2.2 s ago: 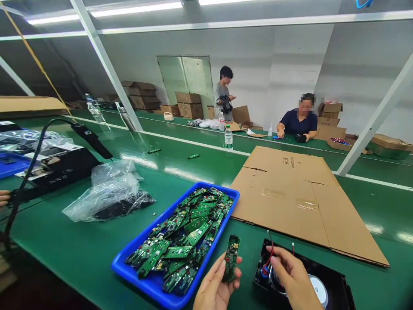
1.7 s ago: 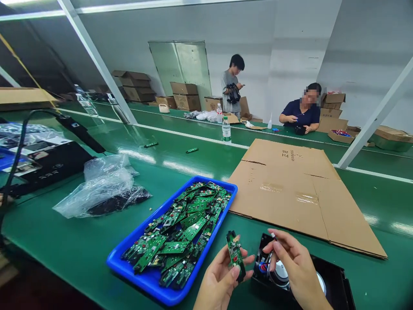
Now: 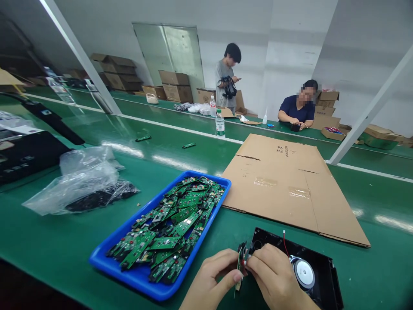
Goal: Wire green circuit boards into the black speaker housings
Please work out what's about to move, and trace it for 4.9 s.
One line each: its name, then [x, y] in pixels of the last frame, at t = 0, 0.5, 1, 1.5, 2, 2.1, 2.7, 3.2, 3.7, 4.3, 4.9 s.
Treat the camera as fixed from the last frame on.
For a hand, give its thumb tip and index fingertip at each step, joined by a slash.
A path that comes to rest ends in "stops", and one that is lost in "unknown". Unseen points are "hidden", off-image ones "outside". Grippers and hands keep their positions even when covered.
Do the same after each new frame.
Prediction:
green circuit board: [241, 265] [239, 278] [261, 282] [268, 269] [268, 266] [269, 266] [271, 268] [273, 275] [266, 266] [270, 260] [274, 267]
left hand: [246, 270]/[246, 280] [242, 288]/[246, 273] [267, 288]/[267, 275] [273, 275]/[273, 265] [274, 273]/[273, 261] [274, 273]/[273, 261] [277, 276]/[278, 262] [275, 277]/[288, 265] [271, 270]/[276, 262] [274, 264]/[275, 250] [276, 271]/[282, 257]
right hand: [254, 264]/[244, 267] [278, 245]/[275, 250] [299, 278]/[286, 272] [290, 262]/[282, 265] [290, 265]/[281, 267] [288, 267]/[281, 271] [287, 272]/[280, 277] [284, 272]/[281, 280] [279, 271]/[276, 250] [291, 265]/[284, 267] [287, 266]/[282, 276]

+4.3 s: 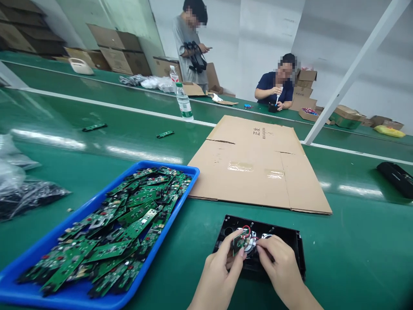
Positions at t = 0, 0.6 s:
left hand: [243, 249]/[246, 233] [245, 255]/[252, 240]

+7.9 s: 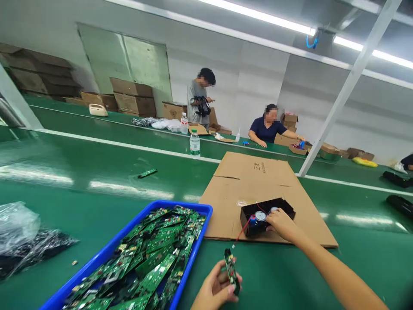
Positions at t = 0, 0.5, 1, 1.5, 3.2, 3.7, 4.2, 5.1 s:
green circuit board: [232, 271] [232, 285] outside outside [245, 307] [273, 308] [301, 309] outside
black speaker housing: [267, 218] [316, 300] stops
left hand: [234, 288]/[232, 263] [239, 296]/[234, 272] outside/[218, 306] outside outside/[246, 300] unknown
right hand: [268, 229]/[268, 227] outside [258, 305]/outside outside [251, 309]/outside [299, 282]/[296, 287] [330, 298]/[323, 299] [314, 307]/outside

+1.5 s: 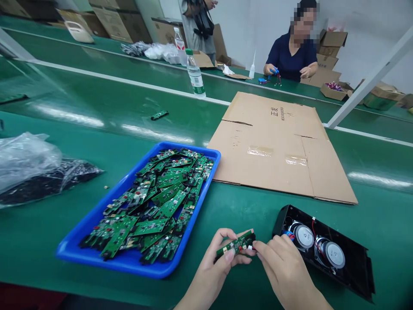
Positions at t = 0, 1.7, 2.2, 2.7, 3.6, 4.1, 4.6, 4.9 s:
green circuit board: [237, 245] [251, 241] [278, 248] [308, 255] [302, 251] [305, 249] [304, 252] [306, 247]
black speaker housing: [321, 250] [321, 250] [321, 250] [321, 250] [321, 250] [321, 250] [321, 246] [312, 247]
left hand: [234, 246]/[235, 241] [247, 250]/[253, 235] unknown
right hand: [262, 250]/[252, 246] [257, 247]/[252, 255] [307, 229]/[302, 231] [338, 249]/[328, 246] [319, 253]/[309, 263] [325, 251]/[309, 242] [348, 258]/[342, 257] [326, 269]/[332, 276]

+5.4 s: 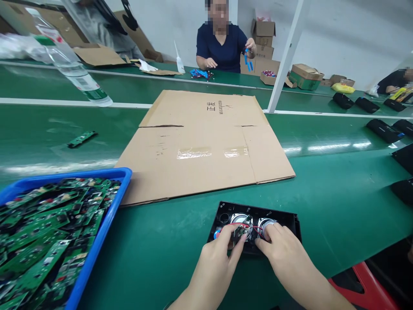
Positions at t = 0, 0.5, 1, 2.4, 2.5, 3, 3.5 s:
green circuit board: [239, 234] [241, 228] [238, 233] [236, 244] stops
left hand: [243, 235]/[243, 232] [242, 231]/[243, 231] [242, 234]/[240, 236] [239, 242]/[243, 242] [238, 242]/[245, 241] [240, 241]/[248, 241] [240, 241]/[247, 248]
right hand: [269, 242]/[261, 246] [260, 235]/[259, 240] [261, 233]/[257, 239] [254, 238]/[249, 243] [253, 237]/[250, 244] [252, 236]/[250, 244] [250, 236]/[244, 227]

